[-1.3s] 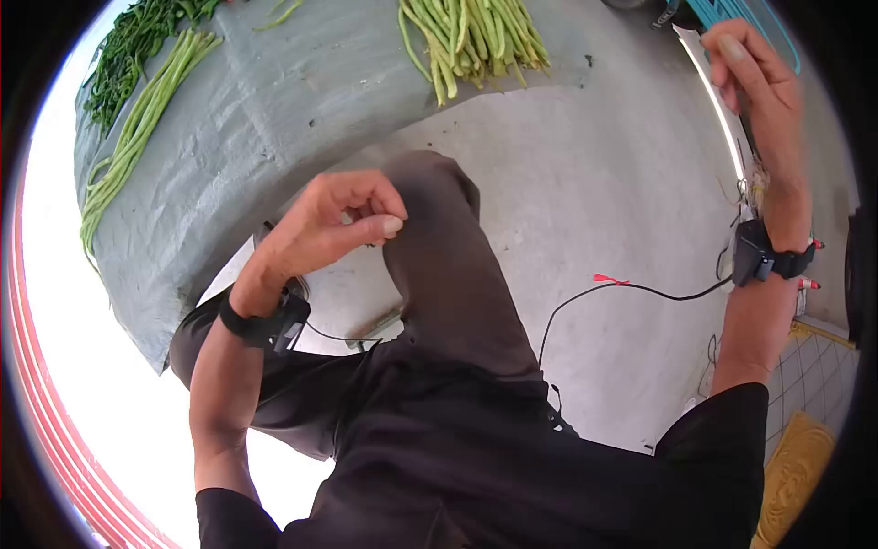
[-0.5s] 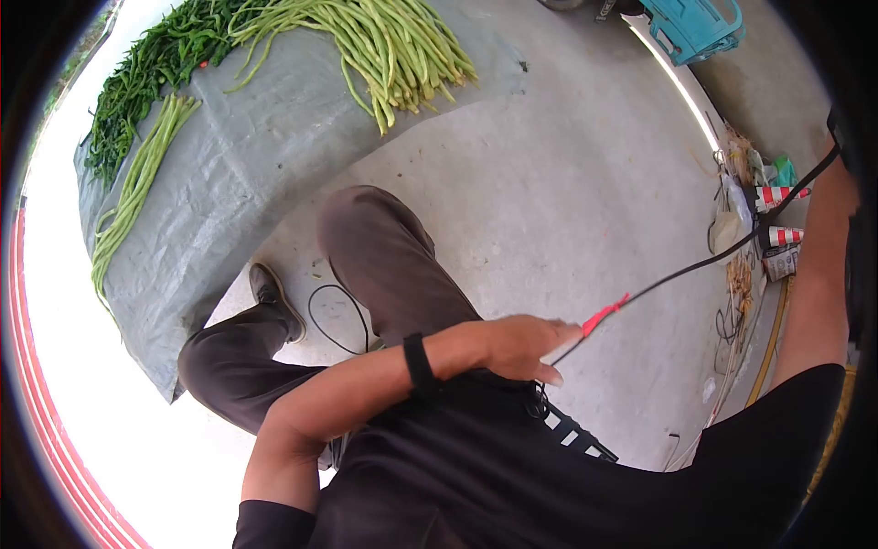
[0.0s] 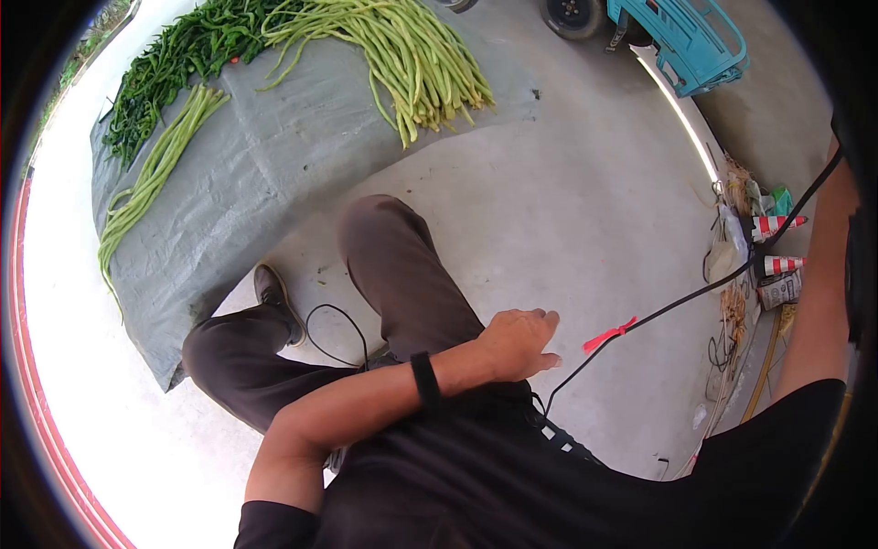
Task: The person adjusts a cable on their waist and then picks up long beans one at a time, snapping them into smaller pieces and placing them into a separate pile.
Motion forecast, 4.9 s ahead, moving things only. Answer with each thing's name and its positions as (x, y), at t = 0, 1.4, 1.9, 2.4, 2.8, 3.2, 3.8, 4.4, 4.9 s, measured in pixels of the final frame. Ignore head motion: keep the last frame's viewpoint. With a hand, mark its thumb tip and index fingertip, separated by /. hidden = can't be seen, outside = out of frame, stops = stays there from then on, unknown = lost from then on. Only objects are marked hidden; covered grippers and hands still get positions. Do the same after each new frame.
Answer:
left hand: (553, 364)/(546, 338) (436, 296)/(444, 306) (464, 310)/(470, 311) (460, 415)/(460, 403) (464, 424)/(465, 411) (473, 413)/(472, 404) (472, 411)/(489, 407) (445, 384)/(456, 374) (418, 346)/(436, 331)

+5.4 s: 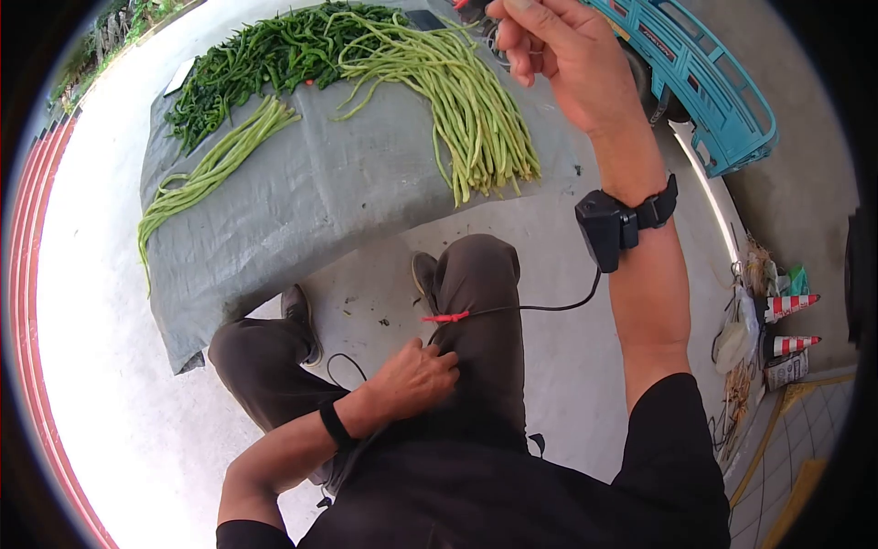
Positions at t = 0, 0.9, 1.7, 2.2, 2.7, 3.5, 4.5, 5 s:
long green bean: hidden hidden hidden hidden hidden (203, 166) (223, 154) (240, 138)
left hand: (444, 385)/(438, 380) (398, 239)/(395, 244) (333, 159)/(334, 164) (326, 167)/(323, 168) (225, 171)/(214, 159) (213, 173)/(213, 164) (257, 162)/(258, 154) (267, 157)/(271, 148)
right hand: outside/(499, 18) (380, 58)/(376, 80) (359, 78)/(360, 92) (351, 90)/(349, 107) (329, 107)/(336, 118) (325, 116)/(334, 127) (308, 159)/(314, 151) (300, 149)/(302, 152)

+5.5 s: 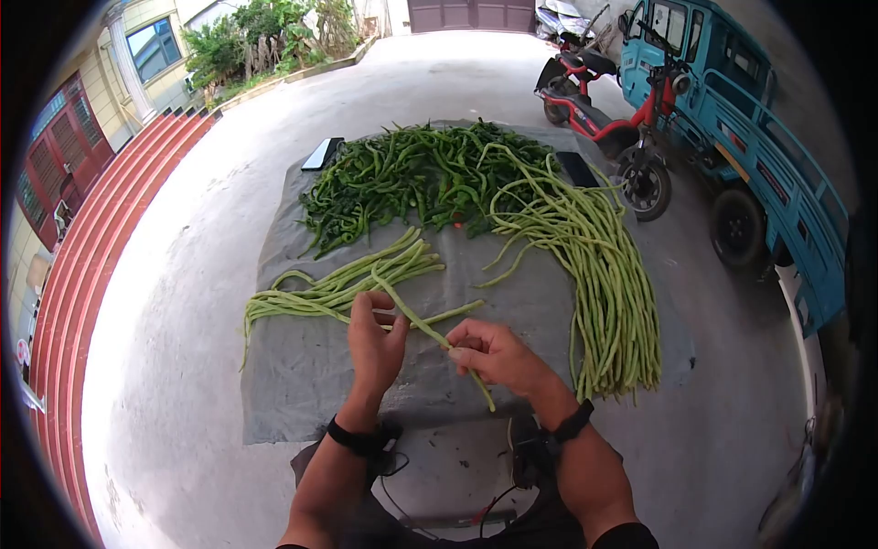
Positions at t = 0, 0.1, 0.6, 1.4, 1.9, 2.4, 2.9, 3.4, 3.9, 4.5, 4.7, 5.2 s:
long green bean: (405, 309) (408, 313) (425, 307) (614, 261) hidden hidden hidden hidden hidden hidden hidden hidden
long green bean: (339, 317) (339, 317) (339, 317) (339, 317) (339, 317) (339, 317) (350, 321) (352, 325) (347, 313) (383, 303) stops
left hand: (402, 313)/(388, 301) (406, 311)/(404, 302) (423, 315)/(431, 303) (433, 323)/(439, 317) (438, 329)/(442, 325) (443, 337)/(446, 332) (406, 338)/(407, 321) (414, 340)/(418, 334) (417, 329)/(413, 316) (440, 333)/(450, 327) (426, 325)/(437, 314) (439, 338)/(448, 329)
right hand: (452, 354)/(448, 350) (452, 359)/(450, 355) (449, 350)/(457, 349) (615, 295)/(619, 299) (633, 295)/(636, 298) (634, 299)/(639, 302) (617, 288)/(623, 291) (480, 337)/(481, 318) (452, 346)/(455, 343) (463, 343)/(460, 344) (458, 360)/(462, 356) (453, 354)/(460, 352)

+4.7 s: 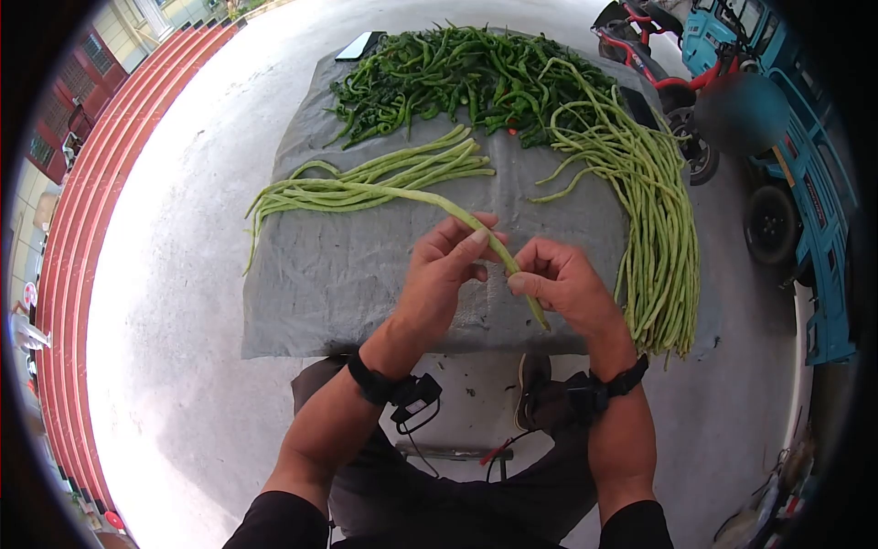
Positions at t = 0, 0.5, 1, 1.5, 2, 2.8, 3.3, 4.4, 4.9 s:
long green bean: (428, 198) (427, 206) (431, 201) (426, 203) (429, 200) (409, 224) (456, 213) (598, 172) (747, 114)
left hand: (482, 232)/(493, 221) (495, 250)/(504, 241) (487, 240)/(495, 227) (444, 205)/(464, 200) (454, 211)/(471, 197) (346, 166)/(382, 153) (340, 162)/(369, 157) (394, 154)/(417, 133) (700, 89)/(695, 77)
right hand: (513, 280)/(516, 276) (508, 273)/(515, 271) (509, 280)/(516, 278) (503, 302)/(512, 298) (502, 305)/(511, 304) (512, 315)/(525, 306) (544, 280)/(556, 279) (666, 235)/(663, 227) (735, 258)/(736, 254)

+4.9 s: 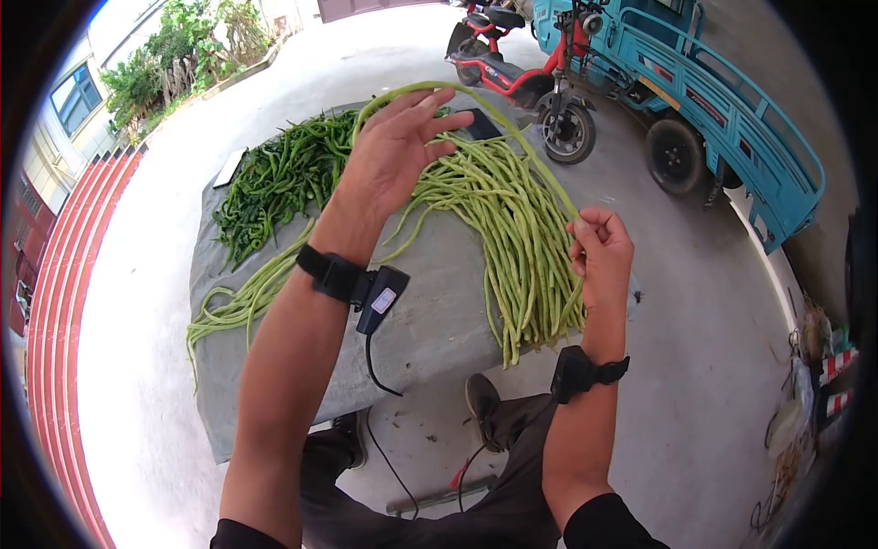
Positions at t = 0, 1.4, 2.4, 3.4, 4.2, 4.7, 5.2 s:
long green bean: (473, 95) (518, 184) hidden hidden hidden hidden hidden
shorter pale green bean: hidden hidden hidden (228, 298) (296, 299) stops
left hand: (432, 102)/(444, 87) (301, 295)/(308, 285) (252, 321)/(244, 314) (226, 303)/(221, 302) (267, 312)/(261, 303) (261, 312)/(253, 300) (344, 329)/(357, 315)
right hand: (579, 222)/(580, 218) (559, 239)/(569, 247) (495, 215)/(500, 223) (462, 233)/(473, 227) (368, 315)/(361, 293) (360, 338)/(363, 330) (364, 340)/(369, 331)

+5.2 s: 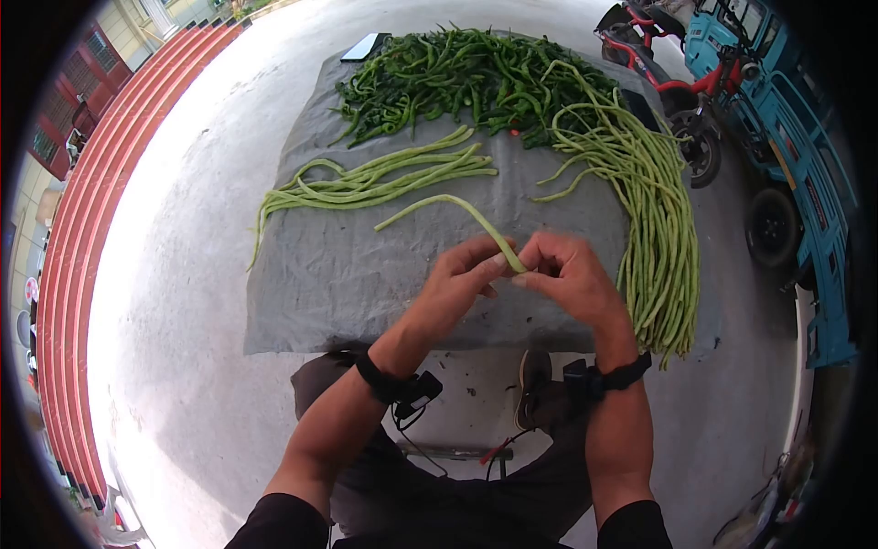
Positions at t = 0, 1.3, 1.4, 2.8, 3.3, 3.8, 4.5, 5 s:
left hand: (501, 259)/(513, 248) (488, 235)/(491, 223) (489, 235)/(490, 223) (492, 238)/(496, 225) (456, 213)/(469, 205) (434, 200)/(447, 193) (436, 202)/(448, 194) (460, 216)/(470, 209)
right hand: (519, 280)/(527, 272) (523, 267)/(527, 261) (524, 267)/(527, 262) (522, 271)/(528, 263) (529, 253)/(524, 262) (529, 262)/(529, 263) (528, 262)/(528, 262) (520, 265)/(524, 260)

